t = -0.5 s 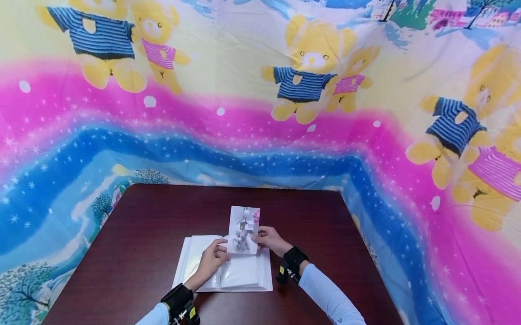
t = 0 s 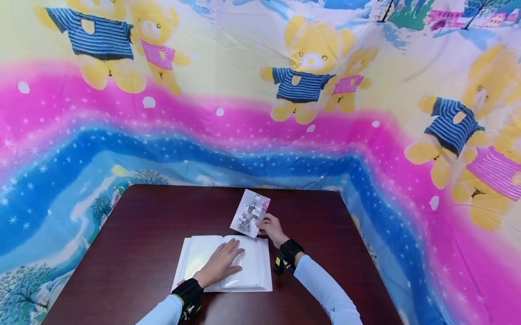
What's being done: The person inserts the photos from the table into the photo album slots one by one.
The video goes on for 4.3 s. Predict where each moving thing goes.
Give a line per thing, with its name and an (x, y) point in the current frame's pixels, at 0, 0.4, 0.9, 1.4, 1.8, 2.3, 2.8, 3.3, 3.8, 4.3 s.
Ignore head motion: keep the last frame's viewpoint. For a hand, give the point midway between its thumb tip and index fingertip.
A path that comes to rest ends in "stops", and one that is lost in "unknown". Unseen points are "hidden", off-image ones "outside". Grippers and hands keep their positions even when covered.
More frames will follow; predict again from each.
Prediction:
printed photo with pink corner: (250, 213) (248, 211) (243, 218) (244, 221) (243, 220) (241, 224) (239, 228) (241, 239) (241, 252) (241, 255)
left hand: (242, 260) (241, 259) (241, 260) (241, 260) (240, 260) (239, 262) (237, 283) stops
right hand: (260, 224) (254, 220) (253, 227) (253, 225) (253, 224) (250, 219) (249, 214) (248, 224) (248, 232) (249, 235)

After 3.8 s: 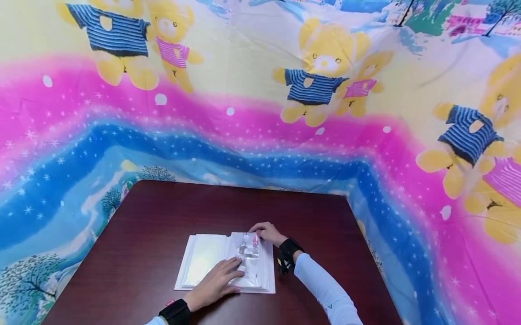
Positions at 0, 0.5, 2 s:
left hand: (242, 283) (243, 282) (208, 246)
right hand: (254, 233) (254, 236) (260, 251)

